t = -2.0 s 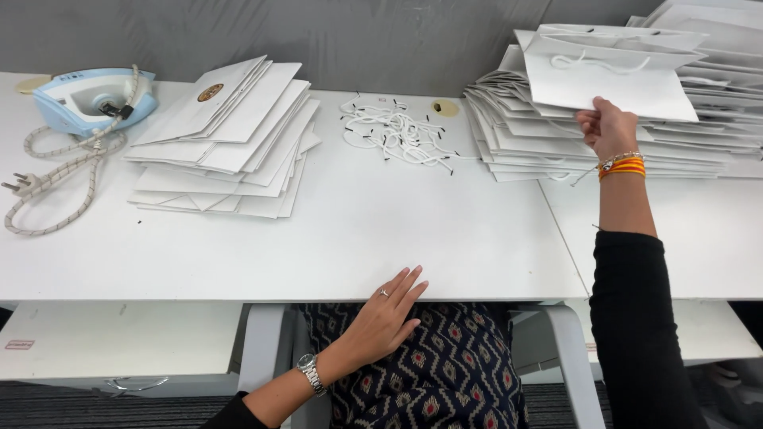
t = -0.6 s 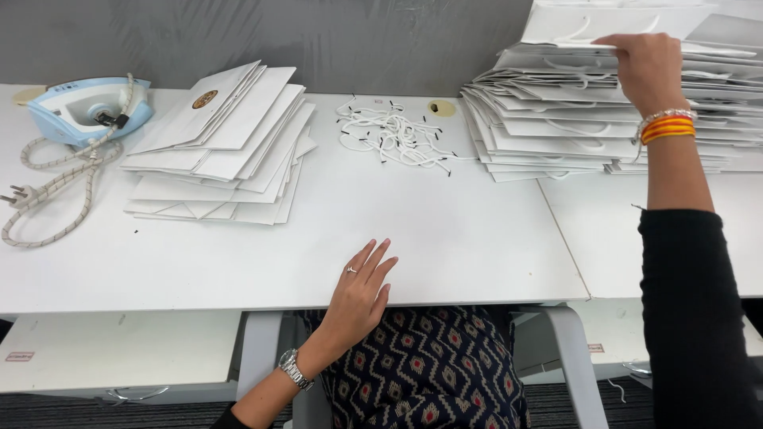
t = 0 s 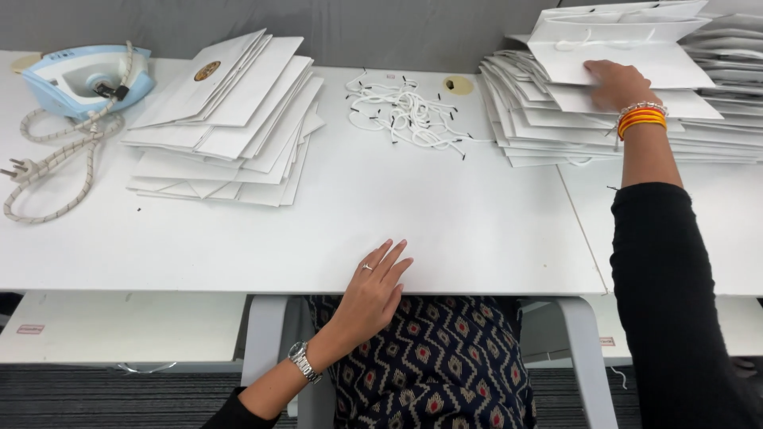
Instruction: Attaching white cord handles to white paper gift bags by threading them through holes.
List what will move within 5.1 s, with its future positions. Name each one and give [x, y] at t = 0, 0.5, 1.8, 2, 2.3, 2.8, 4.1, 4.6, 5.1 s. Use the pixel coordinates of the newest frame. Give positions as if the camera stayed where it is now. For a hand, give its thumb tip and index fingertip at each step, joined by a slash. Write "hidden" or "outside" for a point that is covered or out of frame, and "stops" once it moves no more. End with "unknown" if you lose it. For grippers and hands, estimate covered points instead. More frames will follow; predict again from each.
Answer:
white paper gift bag with cord handles: [618, 50] [613, 64] [631, 52] [630, 45] [629, 19] stops
white paper gift bag with round logo: [200, 80] [200, 80] [200, 80] [200, 80] [200, 80] [200, 80] [216, 78] [218, 68] [342, 164]
white cord with black tips: hidden hidden hidden hidden hidden hidden [467, 104] [485, 102] [485, 112]
left hand: [400, 285]/[409, 259] [401, 289]/[412, 257] [402, 292]/[412, 266] [404, 292]/[414, 266] [406, 290]/[416, 264] [365, 225]/[362, 194] [212, 112]/[205, 119] [175, 82]/[178, 87] [257, 136]/[266, 129]
right hand: [599, 97]/[585, 63] [582, 126]/[578, 80] [577, 109]/[601, 68] [570, 94]/[612, 50] [522, 95]/[556, 47] [451, 179]/[458, 146] [479, 80]/[481, 81] [504, 52]/[504, 62] [518, 56]/[514, 49]

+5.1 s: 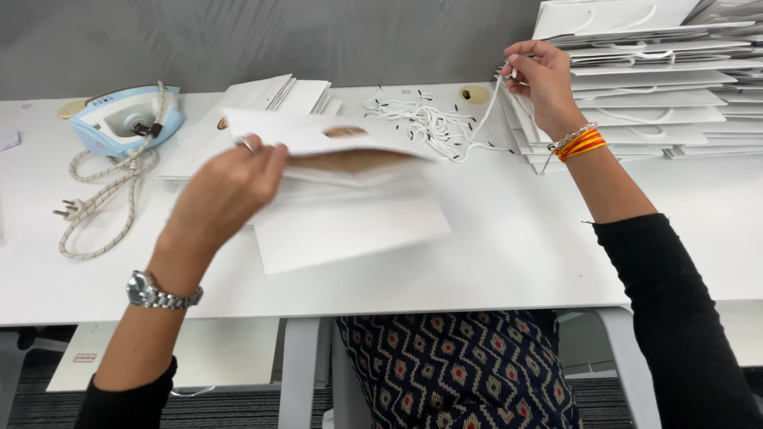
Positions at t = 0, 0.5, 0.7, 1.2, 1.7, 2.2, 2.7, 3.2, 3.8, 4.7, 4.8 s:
white paper gift bag with round logo: [340, 179] [446, 269] [446, 265] [444, 260] [448, 262] [445, 261] [444, 258] [443, 258] [439, 256] [441, 259] [441, 262]
white cord with black tips: [486, 116] [474, 157] [468, 205] [482, 213] [482, 214] [482, 213] [481, 211] [480, 210] [443, 189] [508, 199] [507, 197]
left hand: [263, 158]/[271, 150] [369, 196]/[377, 194] [388, 214]/[383, 222] [400, 226]/[399, 234] [391, 225]/[403, 223] [401, 225]/[406, 213] [403, 225]/[404, 227] [392, 215]/[397, 219] [413, 223]/[410, 217] [419, 251]/[425, 235] [420, 258]/[425, 242]
right hand: [514, 58]/[510, 51] [474, 129]/[473, 126] [443, 193]/[452, 192] [422, 220]/[411, 216] [420, 215]/[416, 213] [417, 220]/[412, 216] [414, 216]/[412, 213] [415, 214]/[415, 217] [441, 178]/[441, 193] [607, 161]/[598, 180] [586, 163]/[589, 183]

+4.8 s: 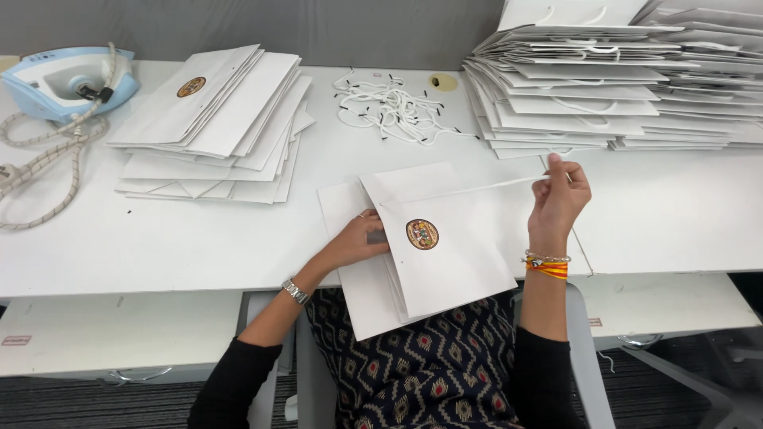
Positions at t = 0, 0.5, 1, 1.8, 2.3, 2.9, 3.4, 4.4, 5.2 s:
white cord with black tips: [477, 188] [418, 215] [419, 213] [416, 215] [419, 215] [421, 215] [421, 215] [423, 217] [423, 230]
left hand: [393, 247]/[398, 232] [385, 262]/[387, 254] [384, 258]/[391, 248] [389, 259]/[390, 251] [393, 264]/[399, 255] [393, 263]/[398, 254] [394, 263]/[399, 253] [389, 264]/[399, 256] [378, 246]/[394, 241]
right hand: [550, 157]/[552, 176] [407, 243]/[405, 239] [402, 256]/[398, 245] [402, 257]/[405, 253] [405, 253]/[400, 251] [403, 256]/[400, 253] [403, 255]/[403, 250] [400, 262]/[397, 257] [427, 231]/[421, 232]

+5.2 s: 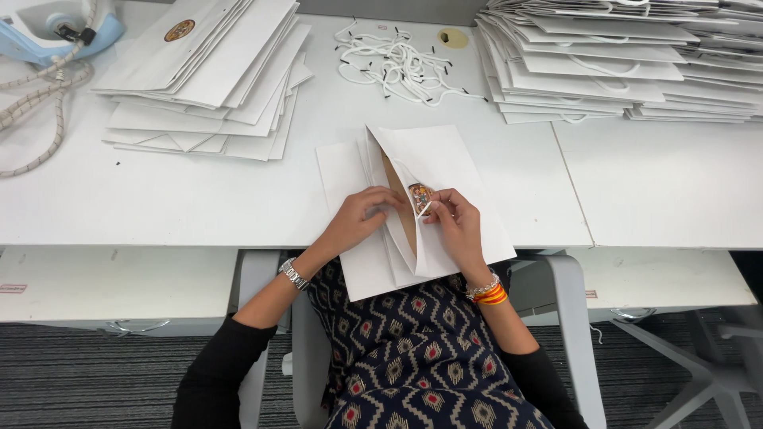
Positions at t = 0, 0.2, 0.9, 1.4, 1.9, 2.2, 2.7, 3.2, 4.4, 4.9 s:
white paper gift bag with round logo: [415, 211] [418, 209] [412, 211] [410, 205] [417, 201] [408, 175] [400, 204] stops
white cord with black tips: [429, 200] [431, 199] [447, 207] [447, 207] [447, 207] [416, 190] hidden hidden [369, 220] [369, 220]
white cord with black tips: hidden hidden [447, 100] [438, 60] [485, 111] [496, 118] [431, 153] [433, 162] [426, 206] [431, 209]
left hand: [382, 216]/[399, 210] [376, 197]/[384, 179] [376, 195]/[376, 176] [373, 189]/[374, 183] [393, 195]/[385, 180] [396, 153]/[407, 141] [389, 210]/[387, 209] [405, 224]/[399, 192] [369, 173]/[371, 180] [365, 173]/[370, 174]
right hand: [434, 202]/[427, 202] [435, 203]/[429, 203] [437, 124]/[438, 116] [440, 44]/[443, 44] [477, 62]/[465, 68] [503, 64]/[496, 71] [436, 166]/[437, 160] [418, 204]/[427, 176] [440, 204]/[462, 215] [394, 167]/[395, 164]

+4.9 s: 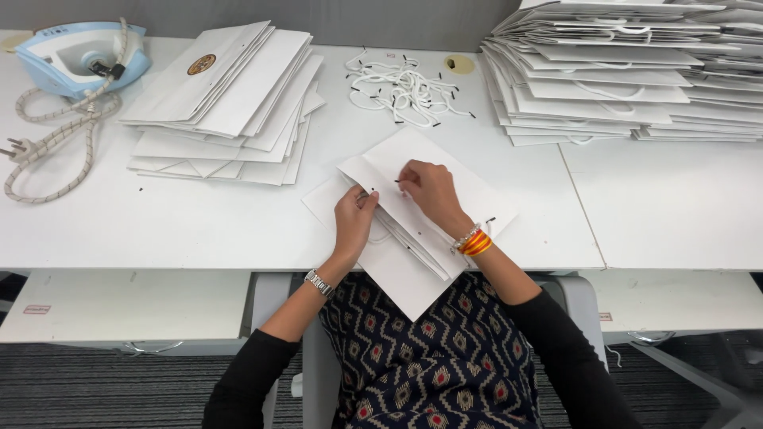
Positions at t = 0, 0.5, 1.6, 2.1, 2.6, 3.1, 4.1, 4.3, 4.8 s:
white cord with black tips: [439, 226] [440, 228] [442, 222] [441, 224] [434, 201] [462, 178] [412, 185] [413, 189] [413, 193]
left hand: [374, 192]/[379, 193] [372, 195]/[378, 188] [380, 199]/[377, 208] [373, 189]/[375, 184] [392, 206]/[384, 194] [398, 230]/[403, 222] [412, 238]/[411, 216] [414, 236]/[412, 219] [416, 239]/[412, 225]
right hand: [402, 186]/[403, 183] [384, 185]/[379, 182] [389, 181]/[388, 178] [395, 177]/[400, 179] [413, 189]/[413, 192] [534, 170]/[529, 168] [423, 219]/[426, 210] [427, 223]/[436, 212] [420, 226]/[426, 214]

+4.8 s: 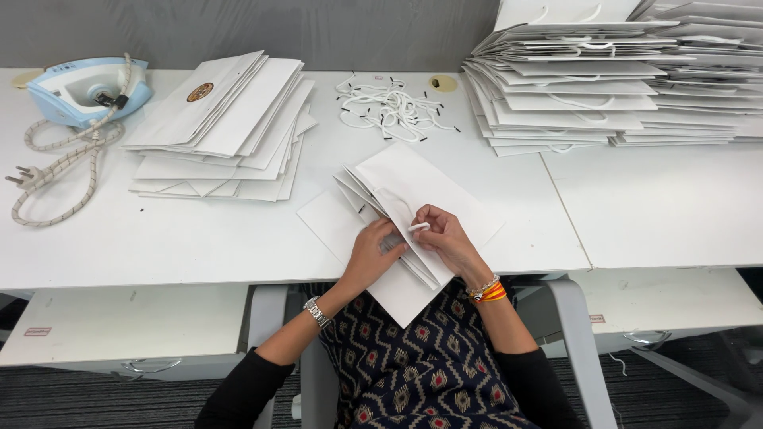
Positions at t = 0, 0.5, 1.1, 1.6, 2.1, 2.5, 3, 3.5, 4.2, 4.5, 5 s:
white paper gift bag with round logo: [399, 232] [400, 232] [400, 231] [401, 229] [401, 229] [400, 230] [415, 231] [538, 7] outside outside [622, 13]
white cord with black tips: [405, 204] [407, 205] [407, 205] [422, 207] [478, 195] [495, 196] hidden hidden hidden hidden [604, 2]
left hand: [409, 247]/[405, 234] [410, 248]/[405, 240] [412, 249]/[405, 249] [407, 238]/[399, 245] [406, 245]/[400, 245] [406, 246]/[401, 245] [399, 244]/[392, 210] [375, 226]/[371, 206] [380, 228]/[381, 215] stops
right hand: [413, 235]/[419, 223] [415, 232]/[414, 219] [412, 230]/[415, 232] [428, 212]/[425, 213] [488, 198]/[482, 198] [501, 201]/[500, 196] [476, 200]/[484, 203] [626, 1]/[619, 23] outside outside [629, 16]/[624, 23]

